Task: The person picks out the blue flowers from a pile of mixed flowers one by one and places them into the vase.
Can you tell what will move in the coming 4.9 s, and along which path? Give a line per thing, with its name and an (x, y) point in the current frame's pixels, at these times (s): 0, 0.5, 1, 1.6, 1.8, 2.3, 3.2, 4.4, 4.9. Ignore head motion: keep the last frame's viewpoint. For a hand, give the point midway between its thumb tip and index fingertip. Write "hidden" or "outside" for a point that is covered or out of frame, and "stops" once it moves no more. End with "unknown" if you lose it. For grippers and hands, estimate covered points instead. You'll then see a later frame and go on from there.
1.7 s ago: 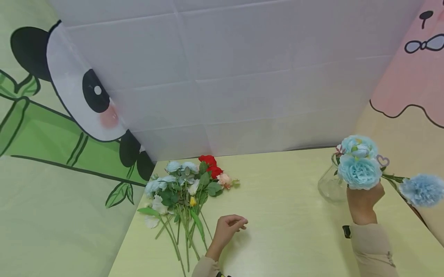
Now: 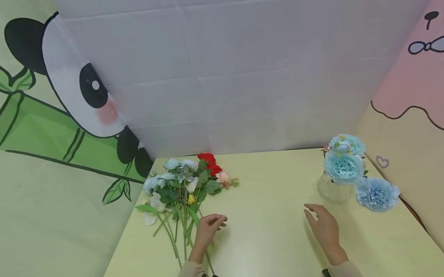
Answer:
light blue peony stem: (169, 186) (169, 186) (169, 186) (169, 186) (169, 187) (168, 186) (163, 177) (184, 158) (203, 157)
left hand: (220, 217) (208, 214) (184, 212) (177, 220) (176, 220) (174, 219) (173, 213) (190, 203) (200, 204)

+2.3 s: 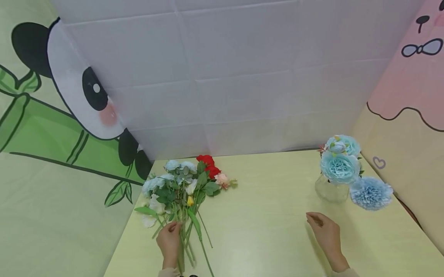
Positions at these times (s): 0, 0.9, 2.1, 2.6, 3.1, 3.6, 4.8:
light blue peony stem: (168, 187) (162, 178) (183, 159) (202, 158) (230, 161) (251, 170) (279, 184)
left hand: (173, 221) (172, 214) (189, 203) (199, 205) (214, 210) (224, 213) (236, 220)
right hand: (300, 214) (301, 214) (299, 215) (299, 216) (292, 211) (279, 204) (272, 191)

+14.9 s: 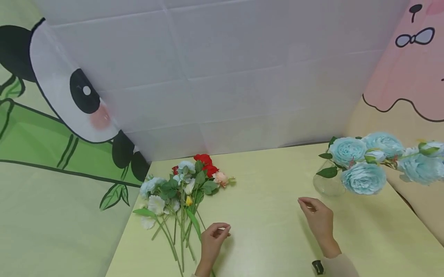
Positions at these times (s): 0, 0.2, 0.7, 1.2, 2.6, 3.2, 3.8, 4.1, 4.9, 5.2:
light blue peony stem: (182, 179) (182, 179) (182, 179) (182, 179) (182, 179) (183, 179) (178, 175) (174, 171) (164, 162) (160, 161)
left hand: (224, 226) (225, 226) (215, 223) (189, 210) (178, 204) (176, 206) (173, 201) (171, 198) (169, 187) (167, 185)
right hand: (292, 200) (287, 205) (283, 212) (288, 216) (290, 221) stops

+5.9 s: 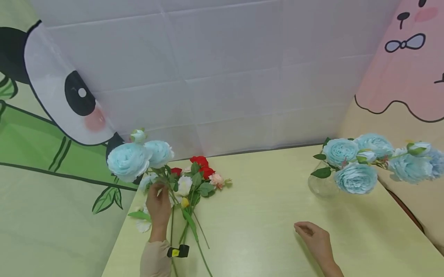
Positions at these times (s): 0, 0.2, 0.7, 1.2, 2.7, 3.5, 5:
light blue peony stem: (146, 165) (141, 166) (132, 171) (113, 172) (148, 163) (184, 163) (216, 167)
left hand: (160, 185) (159, 184) (152, 181) (149, 179) (175, 182) (200, 190) (217, 196)
right hand: (288, 226) (289, 224) (289, 222) (288, 222) (289, 224) (286, 224) (282, 205)

